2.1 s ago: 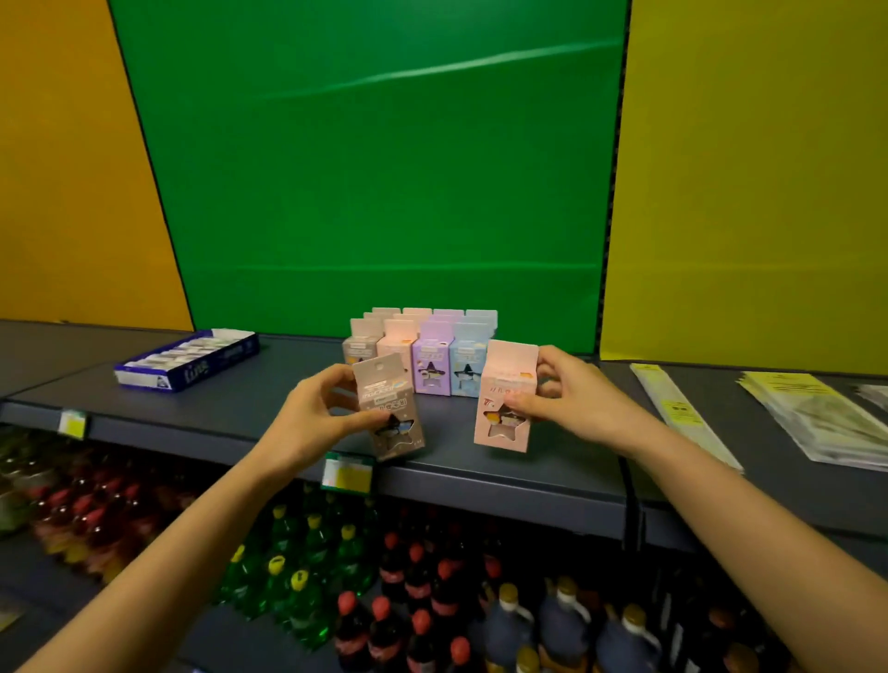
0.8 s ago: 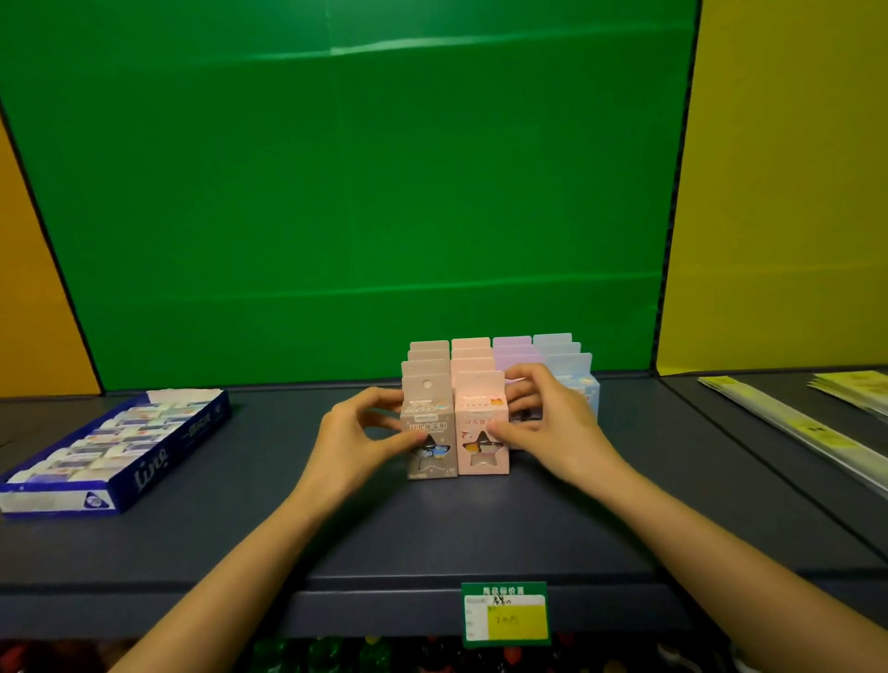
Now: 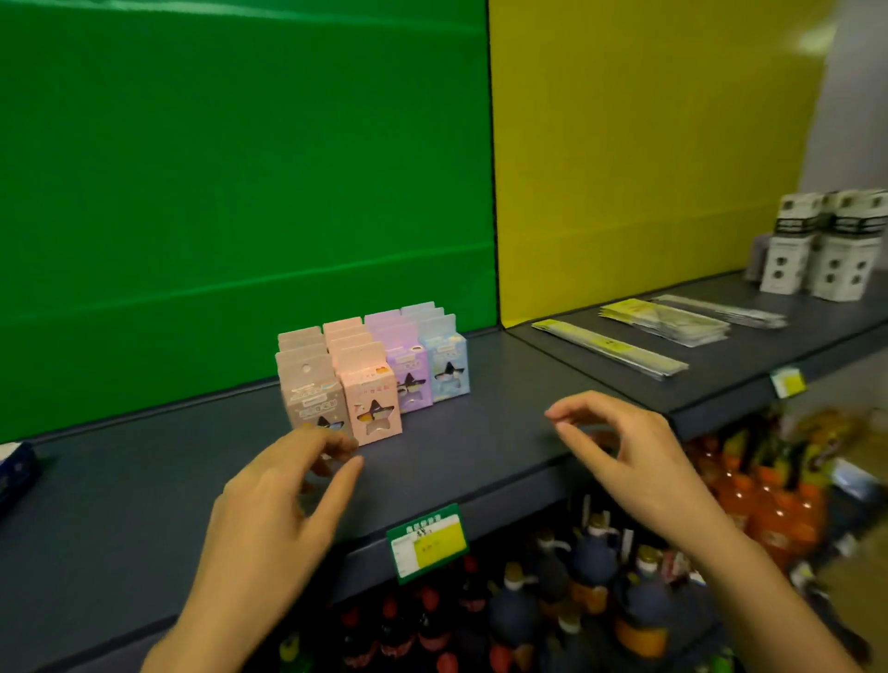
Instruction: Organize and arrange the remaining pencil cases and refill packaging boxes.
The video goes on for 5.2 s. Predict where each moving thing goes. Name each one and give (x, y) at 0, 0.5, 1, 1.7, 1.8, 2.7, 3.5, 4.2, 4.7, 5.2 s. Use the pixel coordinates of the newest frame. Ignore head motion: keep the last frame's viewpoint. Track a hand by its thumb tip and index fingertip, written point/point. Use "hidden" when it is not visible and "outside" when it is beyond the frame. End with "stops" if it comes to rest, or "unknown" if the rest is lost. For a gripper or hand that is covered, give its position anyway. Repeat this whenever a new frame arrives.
blue star-window box: hidden hidden hidden hidden hidden (859, 240) (788, 234) (810, 229) outside outside
purple star-window box: (758, 258) (758, 258) (758, 258) (758, 258) (758, 258) (758, 258) (758, 258) (762, 269) (860, 223) outside
left hand: (365, 465)/(365, 450) (736, 615)/(724, 607) outside outside outside outside (864, 243)/(845, 234) (771, 244)/(751, 239) (880, 213)/(850, 199) outside
right hand: (557, 429)/(545, 424) outside outside outside outside outside/(873, 236) (807, 240)/(783, 231) (831, 234)/(806, 225) outside outside

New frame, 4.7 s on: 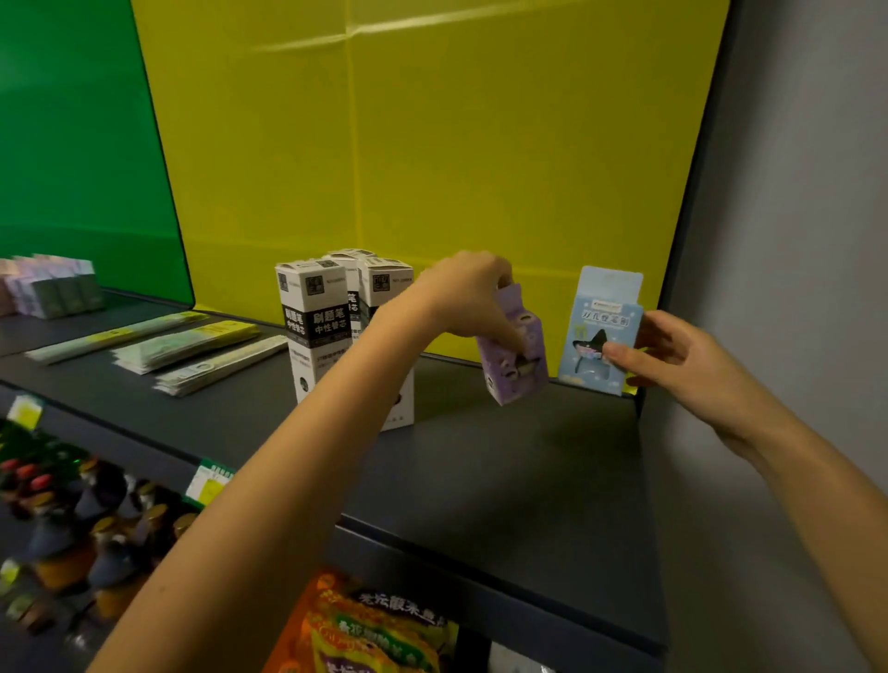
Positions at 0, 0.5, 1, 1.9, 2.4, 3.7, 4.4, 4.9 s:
blue star-window box: (601, 333) (347, 376) outside outside outside (6, 295) (15, 298) (16, 297)
purple star-window box: (512, 350) (162, 417) outside outside outside outside stops
left hand: (526, 343)/(502, 295) (143, 420)/(150, 360) outside outside outside outside outside outside
right hand: (610, 348)/(608, 313) (351, 402)/(349, 358) outside outside outside (1, 277)/(38, 272) (34, 269)/(19, 278) (15, 282)/(25, 278)

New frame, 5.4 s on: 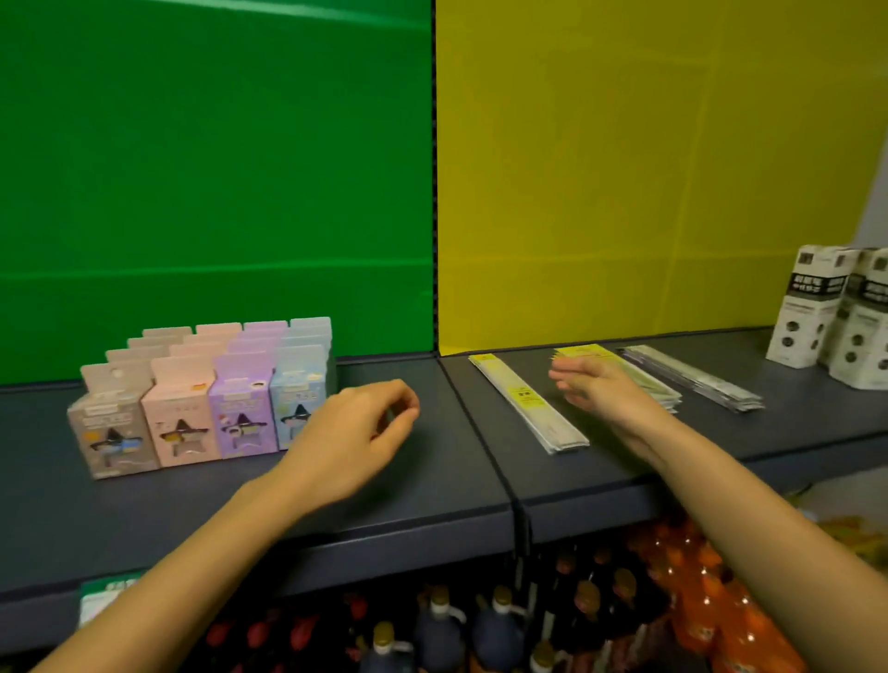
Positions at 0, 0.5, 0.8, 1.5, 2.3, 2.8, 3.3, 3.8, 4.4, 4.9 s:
stack of long packaged rulers: (527, 401) (527, 401) (518, 403) (492, 393) stops
white pen refill box: (869, 322) (869, 322) (869, 322) (869, 322) (869, 322) (869, 322) (869, 322) (842, 326) outside (859, 317)
white pen refill box: (810, 307) (810, 307) (810, 307) (810, 307) (810, 307) (810, 307) (810, 307) (788, 308) (806, 310) (832, 313)
left hand: (426, 406)/(419, 410) (517, 429)/(500, 413) (528, 424)/(525, 394) (590, 366)/(571, 370) (631, 365)/(607, 354) (685, 343)/(683, 348) (819, 338)/(800, 326) (825, 333)/(771, 298) (826, 330)/(802, 312) (847, 336)/(840, 315)
right hand: (564, 380)/(546, 366) (554, 392)/(530, 391) (538, 390)/(516, 389) (648, 358)/(634, 364) (634, 354)/(604, 361) (748, 338)/(720, 327) outside (886, 350)/(874, 320) outside outside/(873, 322)

